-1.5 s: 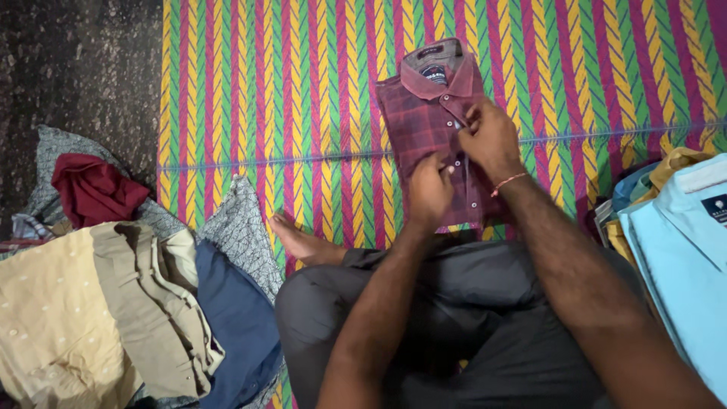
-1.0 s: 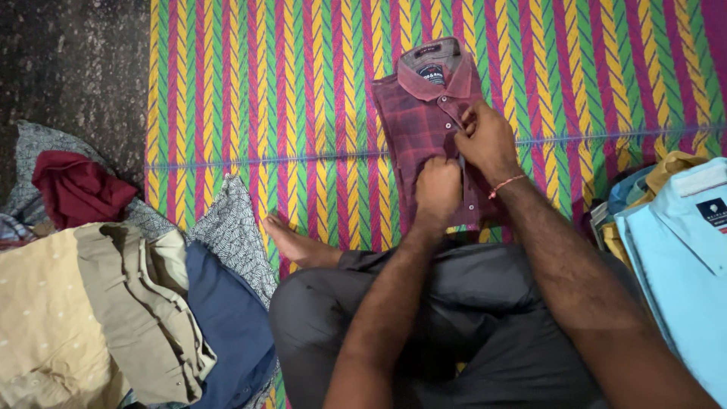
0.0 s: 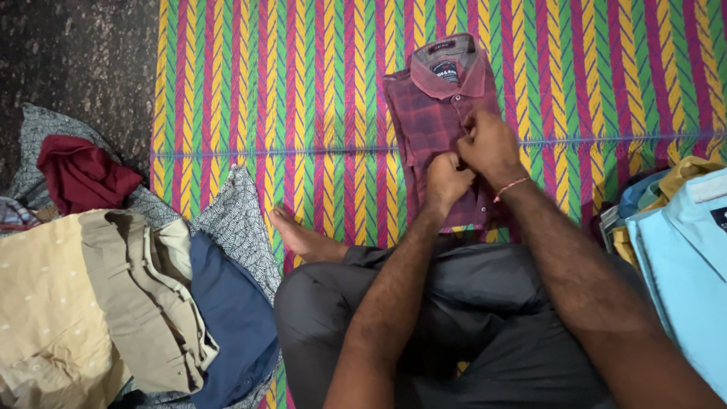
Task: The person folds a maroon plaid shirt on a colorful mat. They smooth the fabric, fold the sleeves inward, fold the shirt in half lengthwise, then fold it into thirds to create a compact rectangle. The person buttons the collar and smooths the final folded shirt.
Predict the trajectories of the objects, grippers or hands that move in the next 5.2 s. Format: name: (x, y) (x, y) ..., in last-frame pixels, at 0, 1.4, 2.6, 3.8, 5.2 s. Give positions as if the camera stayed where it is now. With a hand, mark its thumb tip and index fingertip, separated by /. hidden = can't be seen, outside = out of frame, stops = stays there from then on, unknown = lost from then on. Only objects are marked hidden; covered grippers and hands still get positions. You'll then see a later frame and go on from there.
maroon plaid shirt: (449, 135) (448, 135) (447, 138) (439, 139) (398, 132)
left hand: (472, 169)/(471, 168) (480, 167)/(474, 172) (429, 135)/(400, 143) (420, 140)/(398, 142) (339, 92)/(336, 104)
right hand: (465, 138)/(469, 123) (467, 131)/(477, 116) (461, 135)/(500, 100) (453, 136)/(485, 115) (419, 78)/(437, 59)

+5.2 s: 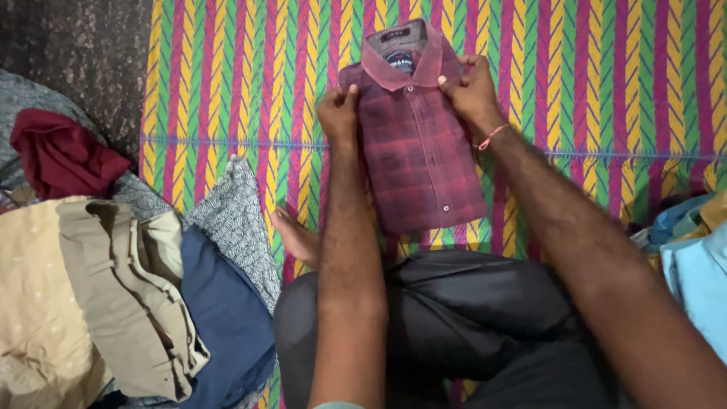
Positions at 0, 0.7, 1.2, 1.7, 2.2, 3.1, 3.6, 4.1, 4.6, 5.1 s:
left hand: (354, 87)/(350, 99) (377, 118)/(349, 118) (419, 141)/(399, 111) (417, 132)/(397, 101) (417, 115)/(414, 113) (423, 117)/(405, 108) (425, 126)/(424, 103) (418, 133)/(416, 101) (420, 132)/(414, 102) (444, 147)/(433, 112)
right hand: (441, 80)/(461, 61) (446, 120)/(462, 92) (405, 152)/(408, 113) (409, 159)/(411, 118) (421, 140)/(431, 127) (417, 147)/(424, 140) (433, 133)/(433, 105) (427, 153)/(428, 117) (427, 206)/(444, 166) (412, 220)/(433, 176)

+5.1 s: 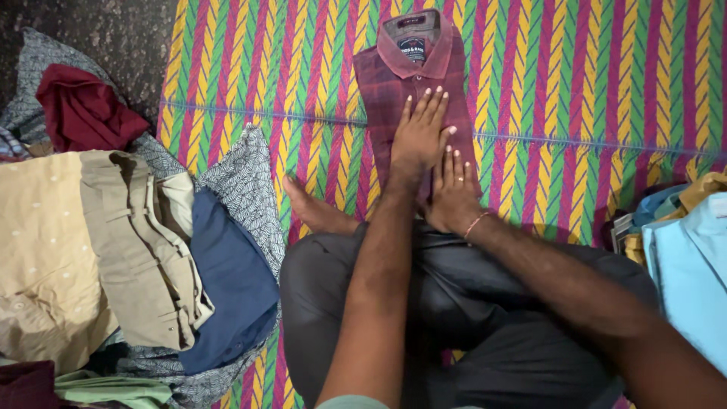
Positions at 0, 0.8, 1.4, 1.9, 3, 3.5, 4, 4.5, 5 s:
maroon plaid shirt: (413, 115) (413, 115) (413, 115) (413, 115) (414, 116) (412, 114) (411, 114) (370, 101) (367, 105)
left hand: (453, 129)/(444, 94) (427, 117)/(415, 87) (430, 124)/(408, 89) (423, 128)/(406, 90) (387, 149)/(362, 144) (390, 137)/(374, 137) (387, 136)/(368, 137) (348, 122)/(329, 131) (349, 124)/(325, 128)
right hand: (418, 201)/(441, 158) (437, 146)/(436, 111) (427, 164)/(435, 121) (413, 200)/(436, 158) (425, 150)/(429, 154) (447, 129)/(468, 117) (442, 103)/(459, 90) (400, 85)/(409, 67) (422, 146)/(433, 145)

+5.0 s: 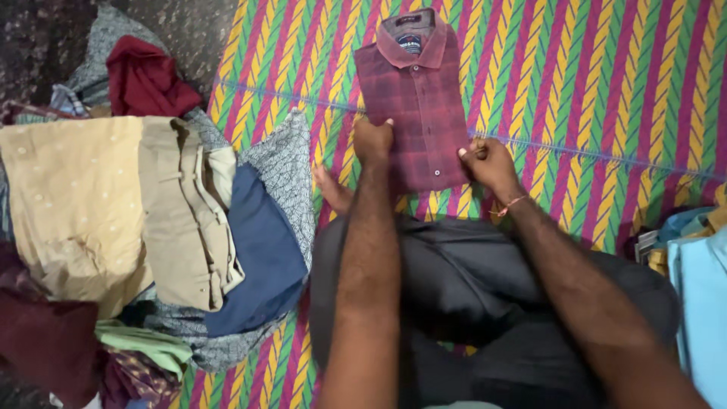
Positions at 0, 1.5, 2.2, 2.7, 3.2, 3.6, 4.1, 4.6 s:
maroon plaid shirt: (412, 107) (424, 121) stops
left hand: (391, 123)/(366, 124) (398, 156)/(371, 151) (380, 63)/(361, 58) (373, 54)/(372, 63) (384, 67)/(360, 40) (419, 150)/(409, 145) (453, 191)/(440, 178) (452, 196)/(440, 181)
right hand: (460, 153)/(470, 154) (469, 174)/(471, 176) (454, 154)/(468, 160) (458, 163)/(469, 164) (459, 156)/(474, 156) (458, 141)/(478, 112) (451, 151)/(439, 132) (406, 131)/(412, 89)

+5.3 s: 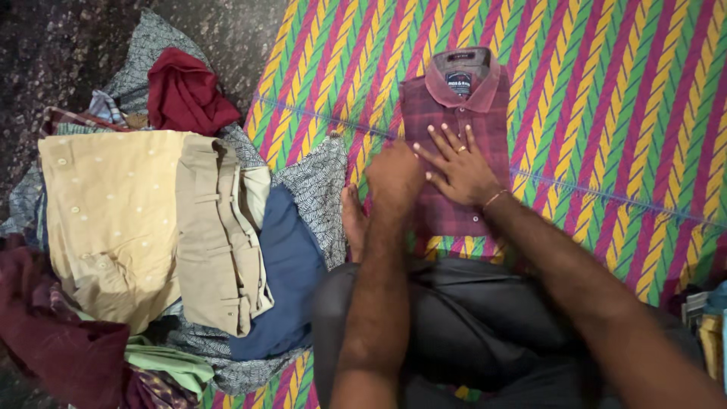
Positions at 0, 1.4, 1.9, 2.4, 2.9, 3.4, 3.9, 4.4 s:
left hand: (417, 162)/(401, 153) (473, 163)/(450, 132) (472, 139)/(432, 107) (472, 96)/(450, 65) (471, 98)/(451, 68) (467, 100)/(449, 70) (462, 96)/(428, 72) (466, 101)/(451, 64)
right hand: (427, 178)/(420, 148) (463, 171)/(468, 138) (481, 152)/(502, 120) (455, 102)/(469, 69) (455, 107)/(464, 65) (462, 102)/(474, 63) (463, 96)/(478, 57) (454, 104)/(459, 63)

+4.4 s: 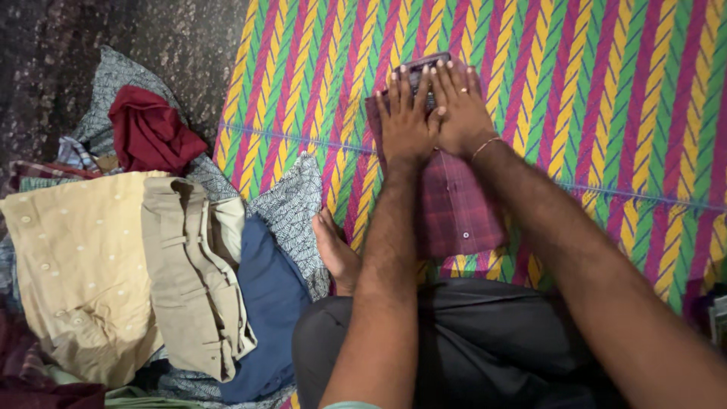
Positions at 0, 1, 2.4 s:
maroon plaid shirt: (436, 159) (436, 159) (491, 206)
left hand: (443, 105)/(424, 67) (426, 178)/(395, 147) (421, 180)/(448, 189)
right hand: (431, 108)/(433, 65) (423, 258)/(430, 204) (603, 250)/(583, 220)

